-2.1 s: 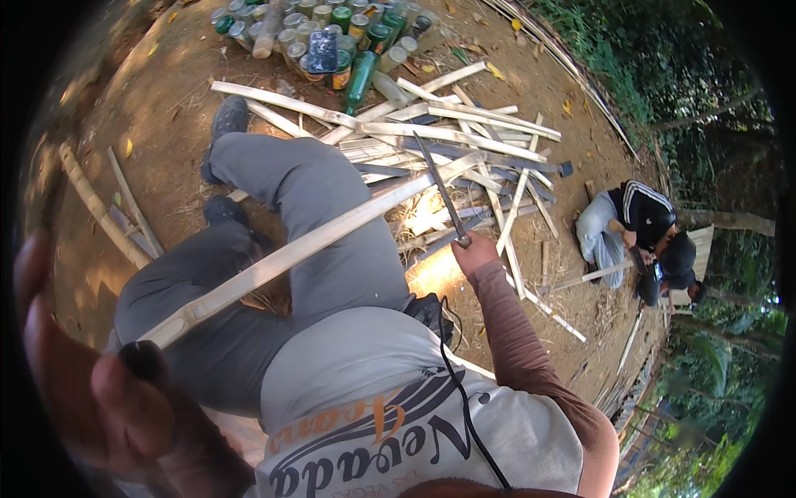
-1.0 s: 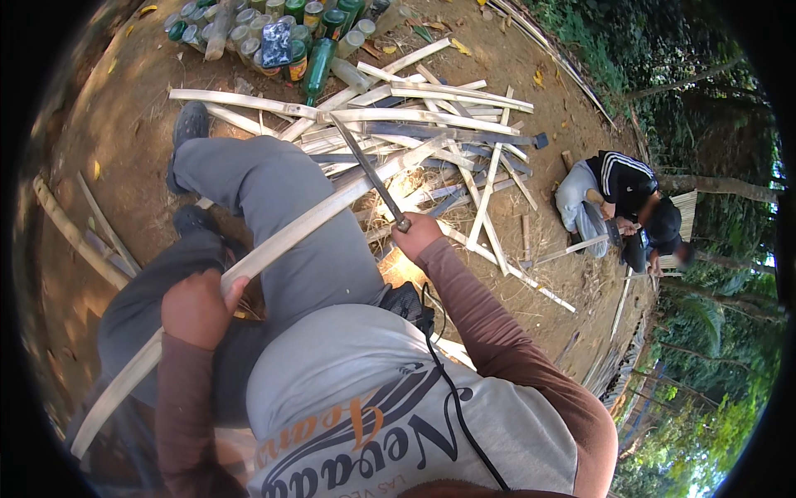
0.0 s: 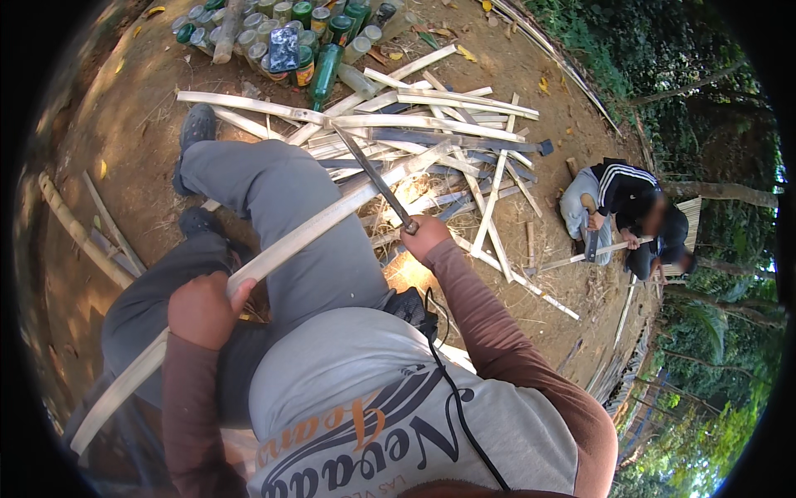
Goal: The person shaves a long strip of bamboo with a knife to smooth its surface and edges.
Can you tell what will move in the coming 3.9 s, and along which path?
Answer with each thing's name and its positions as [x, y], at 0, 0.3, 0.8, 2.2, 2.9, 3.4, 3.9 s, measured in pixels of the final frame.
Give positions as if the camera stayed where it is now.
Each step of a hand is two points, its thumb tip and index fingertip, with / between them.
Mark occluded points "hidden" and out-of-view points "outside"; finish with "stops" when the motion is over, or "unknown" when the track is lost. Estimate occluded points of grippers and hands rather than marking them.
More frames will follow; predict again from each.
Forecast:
long pale bamboo strip: [256, 269] [261, 267] [255, 271] [259, 265] [255, 270] [256, 270] [277, 250]
long dark-bladed knife: [378, 182] [434, 164] [429, 160] [413, 172] [375, 184] [451, 164] [395, 164]
right hand: [402, 229]/[409, 232] [436, 209]/[441, 211] [434, 205]/[438, 207] [414, 215]/[426, 223] [407, 222]/[414, 223] [452, 202]/[455, 203] [422, 201]/[424, 196]

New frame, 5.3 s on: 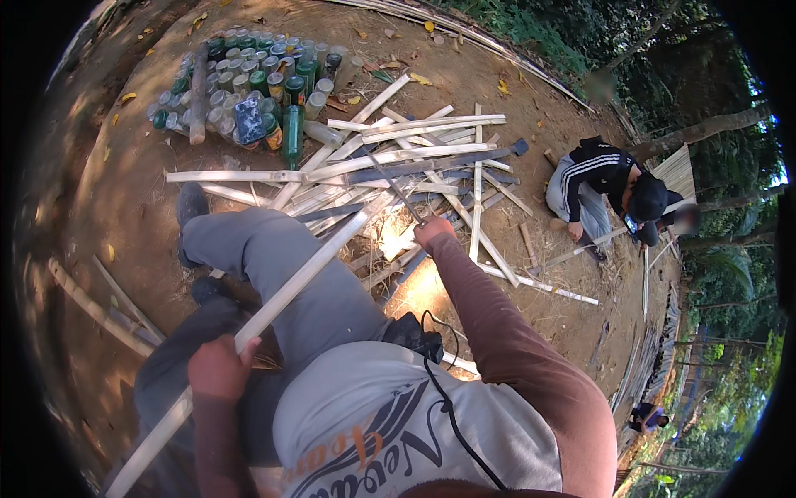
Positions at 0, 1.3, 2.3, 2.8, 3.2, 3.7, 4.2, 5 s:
long pale bamboo strip: [256, 324] [259, 317] [259, 321] [257, 322] [270, 302] [260, 294] [264, 299] [260, 287]
long dark-bladed knife: [397, 190] [366, 208] [359, 222] [363, 216] [415, 190] [429, 193] [383, 249] [429, 238]
left hand: [255, 341]/[231, 356] [257, 327]/[239, 350] [265, 327]/[244, 348] [260, 329]/[240, 351] [249, 332]/[234, 345] [238, 325]/[215, 341] [243, 331]/[222, 343] [236, 325]/[219, 327]
right hand: [417, 226]/[422, 227] [393, 245]/[399, 245] [396, 249]/[401, 247] [391, 253]/[397, 252] [415, 232]/[420, 234] [429, 233]/[430, 234] [392, 281]/[394, 278] [410, 252]/[414, 261]

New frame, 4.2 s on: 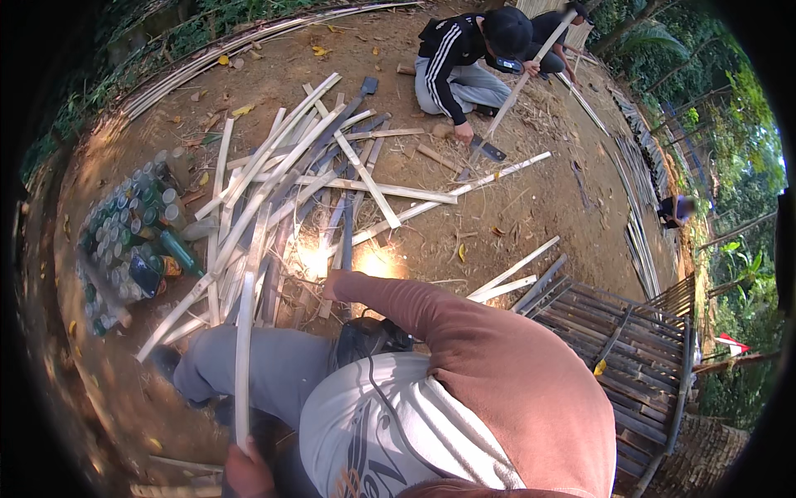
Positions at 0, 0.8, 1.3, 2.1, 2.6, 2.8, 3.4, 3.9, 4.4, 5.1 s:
long pale bamboo strip: [241, 405] [236, 397] [227, 385] [217, 402] [220, 396] [221, 398] [237, 427] [279, 483] [289, 479] [266, 487]
long dark-bladed knife: [302, 281] [326, 242] hidden hidden hidden hidden hidden hidden hidden hidden
left hand: [247, 439]/[247, 456] [244, 437]/[238, 446] [233, 435]/[222, 438] [226, 446]/[216, 453] [233, 440]/[221, 449] [234, 442]/[224, 451] [244, 454]/[246, 466] [258, 427]/[264, 435] [269, 433]/[274, 437] [250, 434]/[247, 442]
right hand: [329, 299]/[331, 294] [321, 266]/[330, 270] [381, 243]/[385, 252] [400, 295]/[401, 293] [431, 280]/[432, 276] [434, 271]/[434, 265] [409, 274]/[408, 269] [416, 254]/[417, 245] [394, 247]/[392, 237] [399, 258]/[400, 243]

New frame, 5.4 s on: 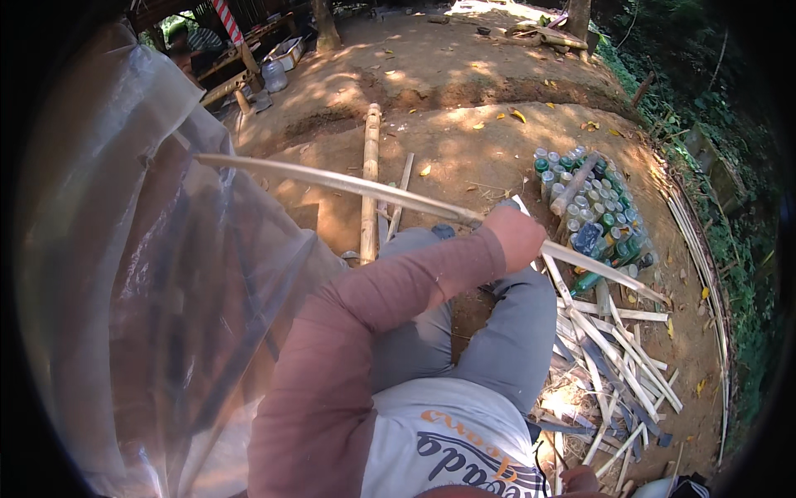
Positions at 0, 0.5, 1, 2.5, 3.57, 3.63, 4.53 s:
long pale bamboo strip: [466, 217] [433, 180] [419, 208] [516, 340] stops
long dark-bladed knife: hidden [623, 115] [596, 162] [624, 340] [611, 333] [625, 335] [654, 348]
left hand: [533, 254]/[523, 245] [486, 187]/[485, 189] [485, 230]/[475, 225] [504, 349]/[490, 340] stops
right hand: [568, 473]/[578, 475] [640, 160]/[642, 172] [597, 203]/[593, 215] [608, 371]/[609, 377] [612, 371]/[616, 375] [620, 374]/[622, 379] [630, 376]/[632, 383]

